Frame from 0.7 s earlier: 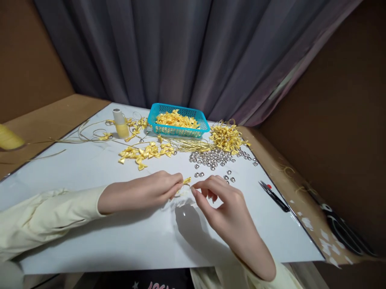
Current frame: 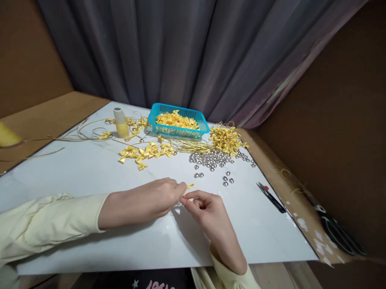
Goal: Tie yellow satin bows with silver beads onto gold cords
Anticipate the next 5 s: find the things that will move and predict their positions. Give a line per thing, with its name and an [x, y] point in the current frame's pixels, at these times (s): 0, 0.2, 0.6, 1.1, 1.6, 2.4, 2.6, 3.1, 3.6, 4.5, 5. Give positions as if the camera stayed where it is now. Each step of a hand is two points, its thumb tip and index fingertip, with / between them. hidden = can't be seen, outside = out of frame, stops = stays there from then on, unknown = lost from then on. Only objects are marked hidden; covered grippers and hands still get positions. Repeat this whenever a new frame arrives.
yellow satin bow with silver bead: [189, 187] [188, 185] [187, 179] [188, 186] [188, 192] [194, 197] [194, 196] [192, 191] [191, 190] [193, 188] [188, 188]
gold cord loop: [180, 204] [185, 198] [184, 191] [186, 198] [185, 204] [190, 208] [189, 207] [190, 201] [189, 199] [192, 203] [189, 202]
sewing needle with thread: [193, 194] [194, 195] [232, 210] [258, 198] [262, 185] [200, 182] [200, 175] [220, 187] [214, 210] hidden hidden
left hand: [179, 197]/[178, 204] [179, 194]/[180, 201] [180, 190]/[177, 196] [185, 193]/[175, 201] [184, 197]/[174, 205] [189, 199]/[183, 209] [188, 199]/[183, 209] [190, 193]/[183, 205] [190, 192]/[182, 204] [179, 193]/[178, 202] [184, 194]/[180, 202]
right hand: [181, 198]/[181, 203] [195, 205]/[196, 211] [236, 209]/[239, 231] [273, 201]/[271, 195] [264, 192]/[266, 175] [200, 181]/[203, 192] [201, 174]/[203, 185] [224, 181]/[225, 185] [229, 209]/[222, 216] [192, 193]/[193, 202] [196, 195]/[189, 192]

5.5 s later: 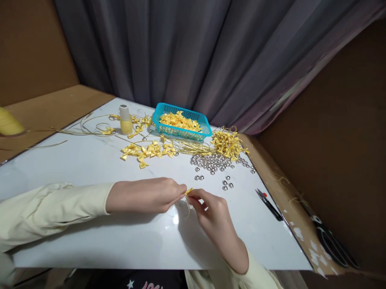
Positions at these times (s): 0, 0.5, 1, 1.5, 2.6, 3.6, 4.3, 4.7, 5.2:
yellow satin bow with silver bead: [188, 191] [183, 190] [174, 168] [173, 177] [170, 181] [170, 181] [170, 181] [170, 181] [175, 181]
gold cord loop: [187, 206] [195, 201] [254, 217] [263, 218] [187, 226] [183, 236] [183, 230] [184, 225] [209, 205]
left hand: [185, 197]/[177, 205] [185, 188]/[175, 199] [176, 166]/[168, 176] [172, 178]/[159, 183] [190, 223]/[183, 237] [184, 234]/[177, 243] [186, 228]/[178, 238] [187, 222]/[179, 232] [172, 182]/[166, 189]
right hand: [195, 197]/[185, 199] [208, 199]/[196, 198] [263, 218]/[259, 208] [262, 221]/[258, 216] [191, 229]/[187, 223] [184, 238]/[179, 238] [186, 227]/[179, 235] [189, 222]/[179, 224] [219, 207]/[209, 210]

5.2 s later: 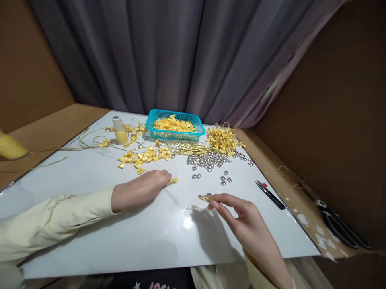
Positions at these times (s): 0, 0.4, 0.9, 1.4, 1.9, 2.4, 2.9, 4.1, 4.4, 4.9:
yellow satin bow with silver bead: [172, 181] hidden hidden hidden [194, 186] [196, 187] [199, 186] [175, 191] stops
gold cord loop: [204, 198] [190, 185] [177, 168] [185, 209] [197, 193] [199, 193] [200, 193] [181, 199] [179, 198] [178, 199]
left hand: [169, 183]/[165, 190] [162, 167]/[157, 178] unknown
right hand: [213, 199]/[205, 203] [199, 187]/[190, 194] [185, 170]/[183, 173] [195, 210]/[192, 221] [200, 193]/[199, 206] [204, 189]/[201, 199] [205, 188]/[200, 194] [183, 191]/[182, 193] [180, 192]/[182, 194] [180, 194]/[180, 196]

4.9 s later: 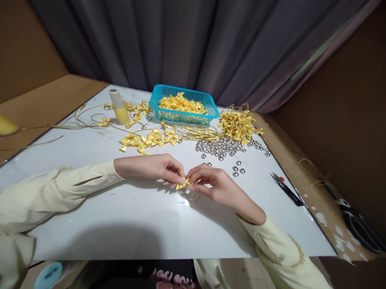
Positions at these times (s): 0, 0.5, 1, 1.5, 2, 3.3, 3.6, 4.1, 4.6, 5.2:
yellow satin bow with silver bead: [183, 184] [182, 186] [182, 186] [182, 188] [182, 189] [188, 182] [188, 181] [189, 178] [190, 181] [191, 185]
gold cord loop: [187, 192] [185, 194] [183, 194] [181, 196] [184, 193] [190, 189] [190, 188] [188, 183] [192, 185] [192, 189]
sewing needle with thread: hidden hidden hidden hidden hidden hidden hidden [207, 191] [248, 209] [212, 184]
left hand: [186, 184]/[180, 188] [185, 185]/[180, 189] [187, 187]/[180, 190] [184, 189]/[179, 191] [188, 185]/[177, 193] [187, 181]/[180, 189] [188, 181]/[182, 188] [190, 178]/[187, 185] [190, 182]/[189, 187] [189, 185]/[190, 191]
right hand: [189, 186]/[190, 188] [189, 186]/[192, 188] [188, 184]/[190, 187] [190, 184]/[189, 189] [196, 186]/[191, 191] [199, 183]/[194, 182] [197, 182]/[193, 185] [211, 201]/[218, 204] [253, 211]/[251, 216] [220, 183]/[216, 189]

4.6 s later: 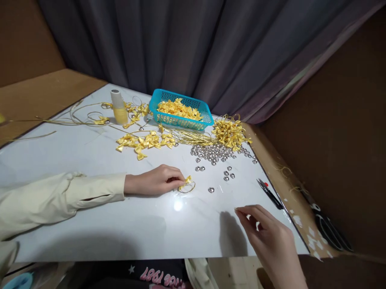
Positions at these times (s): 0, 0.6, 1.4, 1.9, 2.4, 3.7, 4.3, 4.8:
sewing needle with thread: [236, 210] [206, 185] [192, 178] [191, 175] [188, 177] [185, 178] hidden hidden
right hand: [241, 211]/[238, 216] [213, 184]/[209, 189] [198, 177]/[193, 182] [196, 173]/[194, 179] [190, 174]/[191, 180] [187, 176]/[189, 181] [197, 174]/[199, 173] [190, 183]/[187, 184]

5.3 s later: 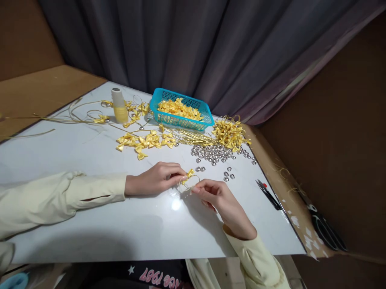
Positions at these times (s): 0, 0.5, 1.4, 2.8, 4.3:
yellow satin bow with silver bead: [187, 176] [186, 173] [186, 172] [189, 201] [190, 207]
gold cord loop: [191, 181] [189, 178] [190, 178] [194, 211] [195, 221]
sewing needle with thread: [189, 190] [206, 216] [220, 223] [220, 212] [200, 210]
left hand: [186, 177]/[186, 182] [186, 175]/[184, 180] [185, 173]/[183, 179] [189, 201]/[186, 207] [193, 218]/[180, 223]
right hand: [190, 186]/[193, 196] [205, 215]/[211, 228] [225, 235]/[229, 249] [226, 215]/[220, 208] [200, 212]/[196, 213]

